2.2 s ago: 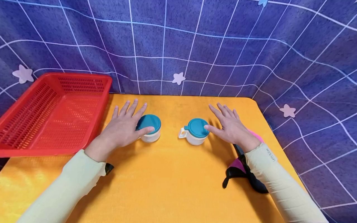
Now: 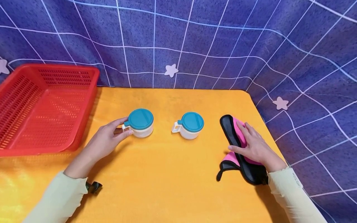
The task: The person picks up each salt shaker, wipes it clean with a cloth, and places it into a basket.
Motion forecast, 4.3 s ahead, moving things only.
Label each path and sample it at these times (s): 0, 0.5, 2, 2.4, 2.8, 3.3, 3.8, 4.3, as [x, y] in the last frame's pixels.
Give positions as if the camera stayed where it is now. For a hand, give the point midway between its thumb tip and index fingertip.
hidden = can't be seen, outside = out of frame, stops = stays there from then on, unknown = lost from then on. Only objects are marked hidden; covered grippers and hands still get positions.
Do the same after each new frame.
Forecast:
right hand: [230, 134] [229, 138] [227, 144] [228, 143] [229, 144] [234, 144] [235, 144] [238, 143]

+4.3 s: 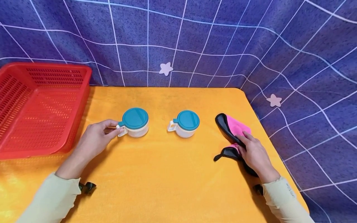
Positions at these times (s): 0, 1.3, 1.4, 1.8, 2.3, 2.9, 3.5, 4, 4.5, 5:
salt shaker with teal lid: [136, 121] [135, 122] [135, 122] [135, 119] [139, 114] [145, 115] [150, 116] [153, 118] stops
pink and black cloth: [234, 141] [231, 112] [228, 110] [220, 106] [206, 106] [193, 117] [184, 131] [182, 135] [179, 136] [179, 129]
left hand: [119, 128] [118, 130] [118, 130] [116, 126] [118, 121] [121, 120] [126, 121] [129, 122] [131, 124] [130, 126]
right hand: [233, 140] [233, 112] [231, 110] [221, 106] [209, 107] [197, 119] [187, 132] [184, 134] [180, 135] [178, 129]

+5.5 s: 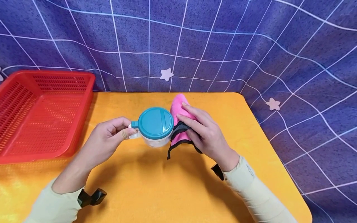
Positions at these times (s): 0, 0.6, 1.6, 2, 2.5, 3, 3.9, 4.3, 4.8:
salt shaker with teal lid: [156, 126] [152, 122] [154, 124] [157, 130] [155, 127] [153, 122] [155, 119] [157, 115] [158, 112]
pink and black cloth: [180, 124] [176, 128] [178, 128] [181, 124] [178, 126] [178, 131] [177, 135] [175, 133] [169, 133]
left hand: [133, 131] [130, 127] [131, 131] [132, 135] [131, 131] [131, 127] [135, 123] [137, 118] [139, 115]
right hand: [178, 123] [174, 129] [177, 128] [180, 123] [179, 126] [177, 131] [173, 137] [171, 136] [164, 141]

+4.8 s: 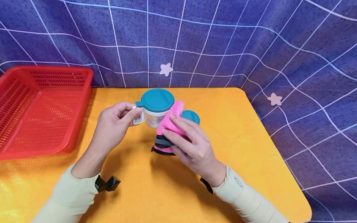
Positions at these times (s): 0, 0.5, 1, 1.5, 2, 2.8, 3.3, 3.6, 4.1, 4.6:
salt shaker with teal lid: [157, 108] [159, 106] [160, 107] [152, 102] [156, 103] [156, 99] stops
pink and black cloth: [168, 129] [160, 132] [156, 138] [159, 137] [167, 127] [154, 128] [159, 124] [169, 120] [170, 119] [153, 126]
right hand: [163, 137] [151, 146] [144, 152] [156, 144] [166, 129] [143, 136] [153, 128] [167, 118] [169, 117] [146, 132]

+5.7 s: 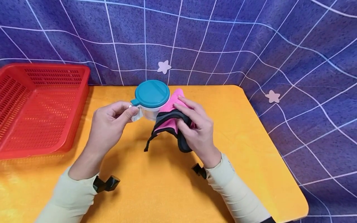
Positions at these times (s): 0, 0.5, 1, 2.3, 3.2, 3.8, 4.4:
salt shaker with teal lid: [152, 99] [152, 106] [152, 112] [156, 133] [164, 141] [167, 145] [162, 140]
pink and black cloth: [172, 118] [176, 122] [180, 124] [183, 127] [171, 115] [163, 119] [174, 116]
left hand: [134, 109] [131, 113] [128, 117] [131, 138] [140, 142] [144, 144] [139, 141]
right hand: [172, 112] [176, 116] [180, 117] [174, 114] [159, 113] [152, 117] [167, 117]

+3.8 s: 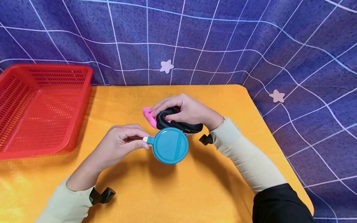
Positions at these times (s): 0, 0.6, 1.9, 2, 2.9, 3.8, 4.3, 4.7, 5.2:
salt shaker with teal lid: [170, 145] [164, 141] [168, 144] [167, 143] [172, 146] [164, 138] [161, 131] [159, 126] [159, 119]
pink and black cloth: [166, 119] [176, 116] [173, 118] [175, 118] [170, 120] [177, 117] [185, 117] [187, 115] [185, 113]
left hand: [147, 144] [142, 141] [144, 142] [143, 141] [149, 144] [140, 138] [137, 131] [136, 126] [137, 119]
right hand: [155, 117] [170, 117] [165, 119] [168, 119] [163, 120] [171, 116] [180, 110] stops

